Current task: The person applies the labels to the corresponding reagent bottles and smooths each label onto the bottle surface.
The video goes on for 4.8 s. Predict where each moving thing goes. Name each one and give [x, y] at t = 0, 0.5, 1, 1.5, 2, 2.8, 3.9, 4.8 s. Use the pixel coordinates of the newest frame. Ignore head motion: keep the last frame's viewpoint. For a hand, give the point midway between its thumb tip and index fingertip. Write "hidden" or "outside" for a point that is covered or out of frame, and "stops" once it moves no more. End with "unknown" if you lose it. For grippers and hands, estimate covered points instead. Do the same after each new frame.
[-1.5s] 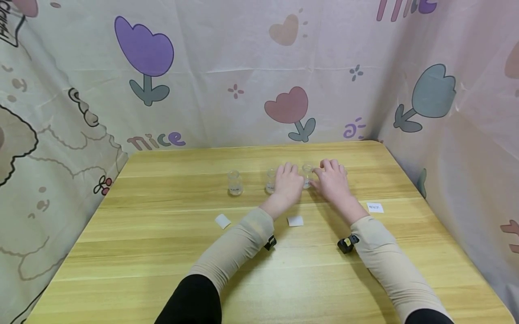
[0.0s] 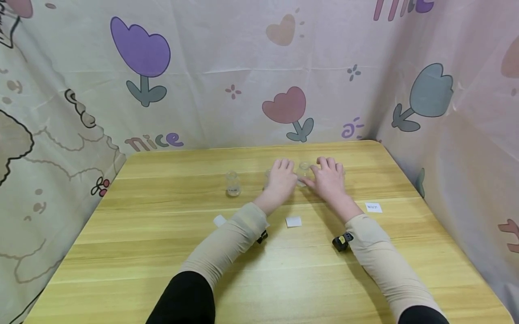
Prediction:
left hand: [284, 186] [285, 182] [288, 176] [293, 181] [293, 182] [291, 181] [294, 175] [330, 179]
right hand: [303, 174] [304, 174] [304, 175] [304, 180] [305, 182] [305, 182] [319, 174] [369, 179]

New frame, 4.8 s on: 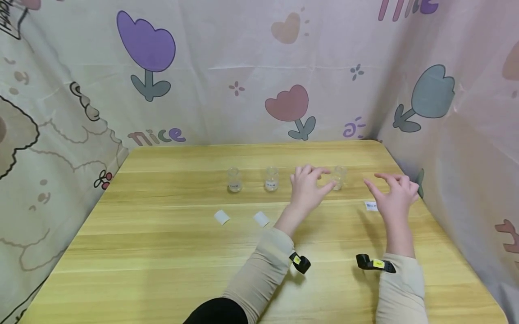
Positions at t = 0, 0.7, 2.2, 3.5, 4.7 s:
white handwritten label: [371, 206] [371, 206] [372, 206] [373, 205] [353, 198]
left hand: [331, 177] [365, 199] [366, 206] [365, 205] [344, 199]
right hand: [369, 178] [384, 201] [375, 206] [371, 205] [354, 201]

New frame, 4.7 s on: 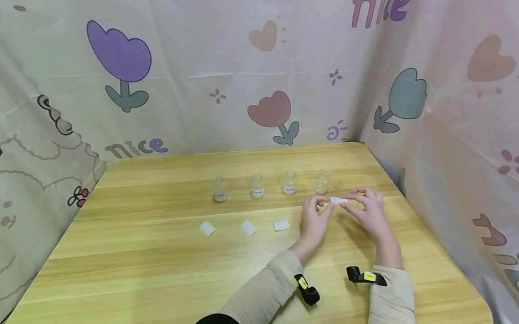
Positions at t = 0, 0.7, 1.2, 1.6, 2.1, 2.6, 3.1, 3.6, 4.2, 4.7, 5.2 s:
white handwritten label: [338, 201] [327, 201] [325, 195] [322, 190] [319, 195] [319, 196] [319, 195] [320, 195] [326, 193] [330, 191] [335, 190]
left hand: [330, 203] [319, 207] [315, 201] [312, 198] [314, 200] [314, 200] [314, 200] [313, 199] [309, 197] [306, 195] [308, 204]
right hand: [339, 203] [327, 203] [326, 197] [322, 197] [318, 200] [317, 200] [317, 199] [325, 198] [334, 196] [339, 195] [345, 193]

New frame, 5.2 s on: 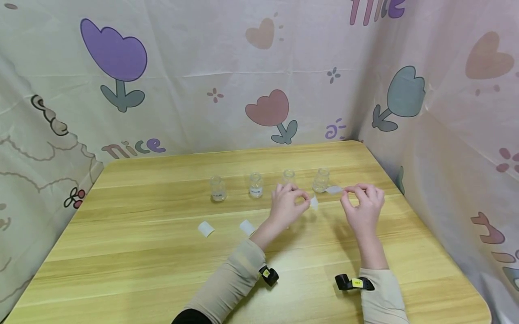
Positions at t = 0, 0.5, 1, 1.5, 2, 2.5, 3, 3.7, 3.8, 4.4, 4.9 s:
white handwritten label: [333, 190] [339, 189] [333, 191] [326, 195] [321, 195] [317, 193] [321, 190] [322, 192] [323, 193] [324, 192] [325, 188]
white label backing paper: [314, 202] [317, 220] stops
left hand: [306, 203] [307, 218] [306, 215] [308, 196] [309, 199] [307, 193] [310, 190] [312, 190] [312, 190] [315, 191] [317, 192]
right hand: [344, 193] [349, 191] [343, 194] [334, 196] [328, 196] stops

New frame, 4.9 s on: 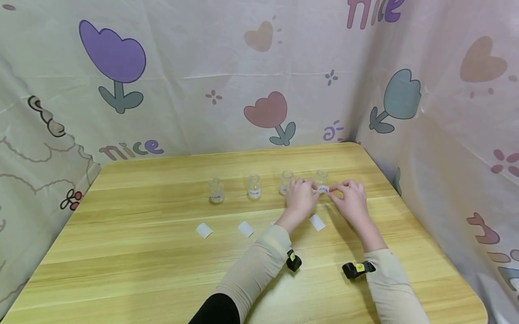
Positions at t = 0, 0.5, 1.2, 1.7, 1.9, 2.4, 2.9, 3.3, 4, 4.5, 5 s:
right hand: [326, 194] [324, 194] [324, 193] [324, 192] [324, 191] [327, 189] [324, 182] [323, 183] [325, 187] stops

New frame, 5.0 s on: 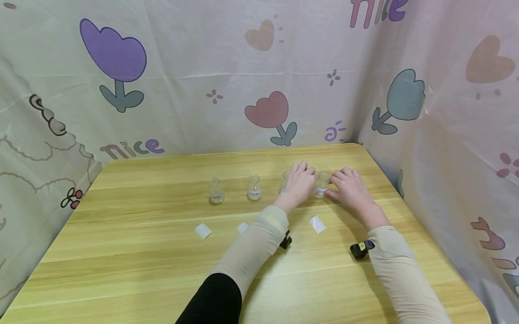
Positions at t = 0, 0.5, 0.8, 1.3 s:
left hand: [314, 186] [312, 186] [310, 185] [303, 185]

